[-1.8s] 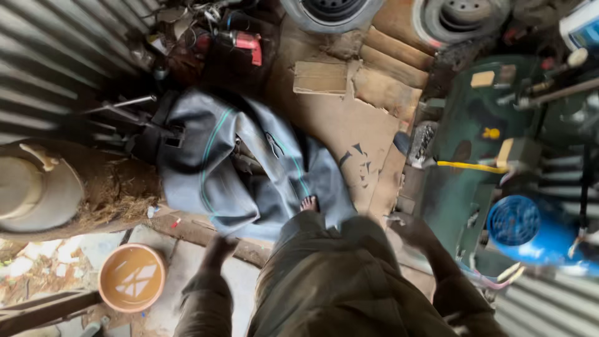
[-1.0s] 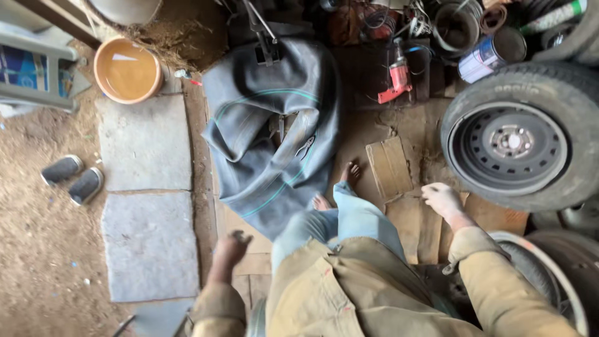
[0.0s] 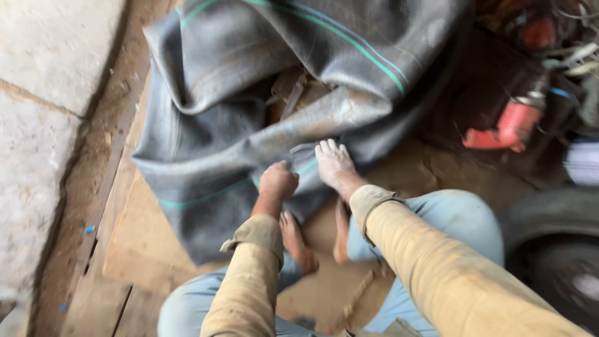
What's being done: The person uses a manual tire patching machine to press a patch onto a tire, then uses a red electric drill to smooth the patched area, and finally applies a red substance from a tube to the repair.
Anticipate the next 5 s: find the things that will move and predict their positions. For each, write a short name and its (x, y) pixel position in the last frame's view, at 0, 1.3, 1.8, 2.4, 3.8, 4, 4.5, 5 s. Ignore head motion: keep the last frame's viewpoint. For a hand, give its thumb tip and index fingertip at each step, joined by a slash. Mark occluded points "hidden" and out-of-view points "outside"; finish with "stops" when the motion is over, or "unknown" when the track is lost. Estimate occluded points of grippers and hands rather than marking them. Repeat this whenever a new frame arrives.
left hand: (293, 176)/(289, 167) outside unknown
right hand: (323, 160)/(319, 150) outside outside outside unknown

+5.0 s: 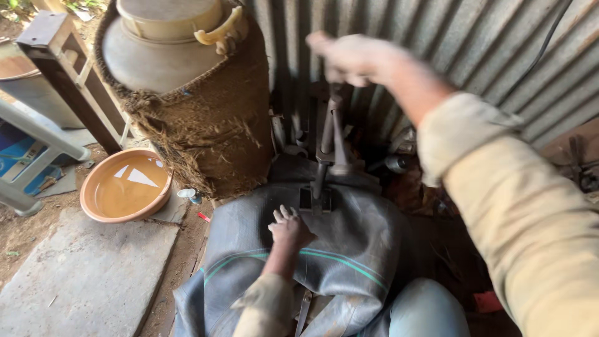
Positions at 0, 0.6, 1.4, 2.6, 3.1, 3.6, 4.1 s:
press screw with T-handle: (335, 103) (337, 90) (327, 96) (335, 119) (323, 170) (335, 108) (335, 108)
left hand: (315, 238)/(290, 205) (323, 239)/(297, 206) (316, 247)/(293, 213) (319, 255)/(300, 222) (318, 252)/(289, 217) (324, 250)/(292, 213) (322, 247)/(294, 214)
right hand: (315, 36)/(321, 69) (283, 40)/(329, 83) (296, 47)/(340, 94) (303, 80)/(350, 116) (248, 158)/(283, 157) (316, 219)/(347, 202) (299, 209)/(334, 197)

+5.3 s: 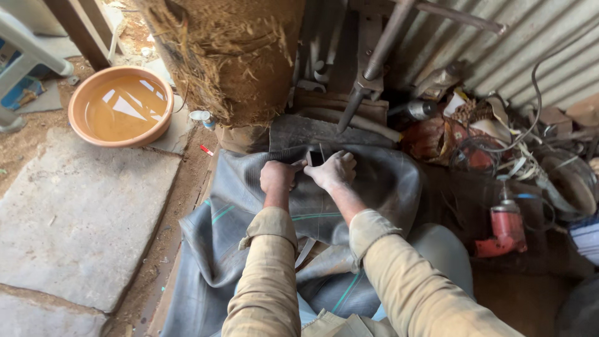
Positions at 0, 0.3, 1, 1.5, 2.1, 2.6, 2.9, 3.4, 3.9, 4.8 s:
gray rubber inner tube: (304, 229) (300, 235) (309, 235) (246, 272) (246, 275) (310, 269) (333, 249) stops
small metal block: (318, 156) (318, 156) (384, 141) (375, 156) (364, 153) (373, 146) (369, 166) (366, 166) (365, 163) (348, 155)
black rubber mat: (318, 133) (318, 133) (318, 133) (318, 133) (318, 133) (318, 133) (354, 155) (353, 154) (345, 144) (335, 152)
left hand: (306, 162)/(290, 178) (305, 165)/(281, 169) (299, 160)/(281, 167) (344, 202)/(337, 172) (353, 205)/(350, 200) (351, 239)/(335, 254) (323, 188)/(329, 198) (319, 185)/(324, 189) (327, 174)/(318, 188) (295, 170)/(278, 168)
right hand: (305, 168)/(342, 154) (306, 171)/(338, 159) (378, 153)/(384, 140) (367, 166)/(400, 148) (342, 158)/(365, 147) (362, 164)/(388, 124) (360, 185)/(379, 140) (356, 189)/(375, 146) (355, 185)/(375, 143) (342, 174)/(361, 137)

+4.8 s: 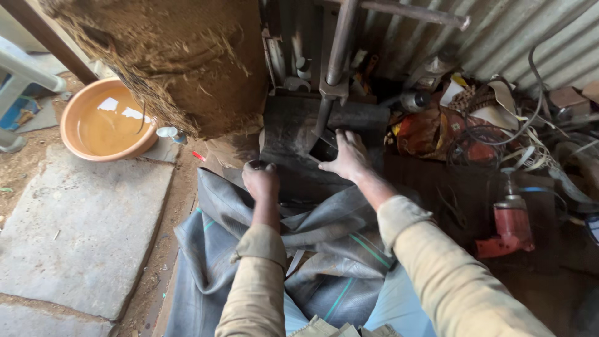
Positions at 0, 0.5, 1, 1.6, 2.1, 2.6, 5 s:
press screw with T-handle: (348, 6) (348, 6) (348, 6) (348, 6) outside outside hidden
small metal block: (324, 149) (318, 133) (315, 136) stops
left hand: (274, 164)/(258, 163) (325, 159)/(293, 131) (326, 152)/(302, 134) stops
right hand: (321, 168)/(341, 127) (328, 147)/(341, 117) (328, 142)/(330, 128) (326, 141)/(330, 125) outside outside unknown

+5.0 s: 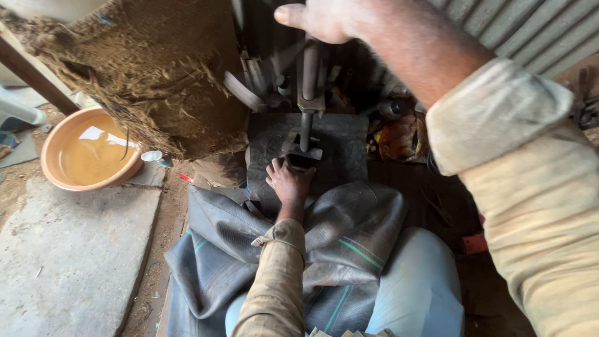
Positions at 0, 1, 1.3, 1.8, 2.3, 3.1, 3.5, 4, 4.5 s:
gray rubber inner tube: (304, 257) (304, 257) (304, 257) (304, 257) (304, 257) (301, 309) (292, 284) outside outside
press screw with T-handle: hidden (312, 42) (311, 50) (312, 45) (309, 65) hidden hidden hidden hidden
small metal block: (302, 156) (301, 157) (301, 156) (297, 157) (303, 175) (245, 181) stops
left hand: (314, 170)/(289, 157) (312, 171)/(287, 157) (313, 170)/(289, 157) (310, 171)/(287, 158) (313, 193)/(294, 177) (286, 244)/(258, 222) (300, 295)/(287, 295) outside outside

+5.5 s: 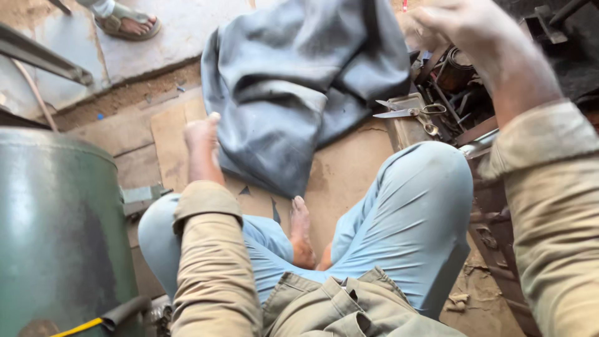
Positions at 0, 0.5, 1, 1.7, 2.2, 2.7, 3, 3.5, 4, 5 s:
gray rubber inner tube: (299, 84) (307, 75) (300, 70) (297, 41) (306, 30) (307, 46) (297, 59) (300, 69) (267, 61) (286, 66)
left hand: (213, 112)/(204, 119) (287, 144)/(282, 162) (271, 147)/(261, 172) (229, 39)/(238, 43) (242, 73)/(222, 83) (250, 37)/(237, 57) (257, 57)/(237, 68) (228, 112)/(225, 133) (179, 82)/(188, 82) (170, 128)/(185, 118)
right hand: (421, 1)/(411, 10) (402, 174)/(402, 181) (392, 158)/(391, 169) (411, 59)/(410, 73) (313, 133)/(312, 98) (307, 134)/(307, 110) (325, 132)/(315, 125) (343, 125)/(351, 136) (335, 84)/(333, 97) (385, 95)/(394, 83)

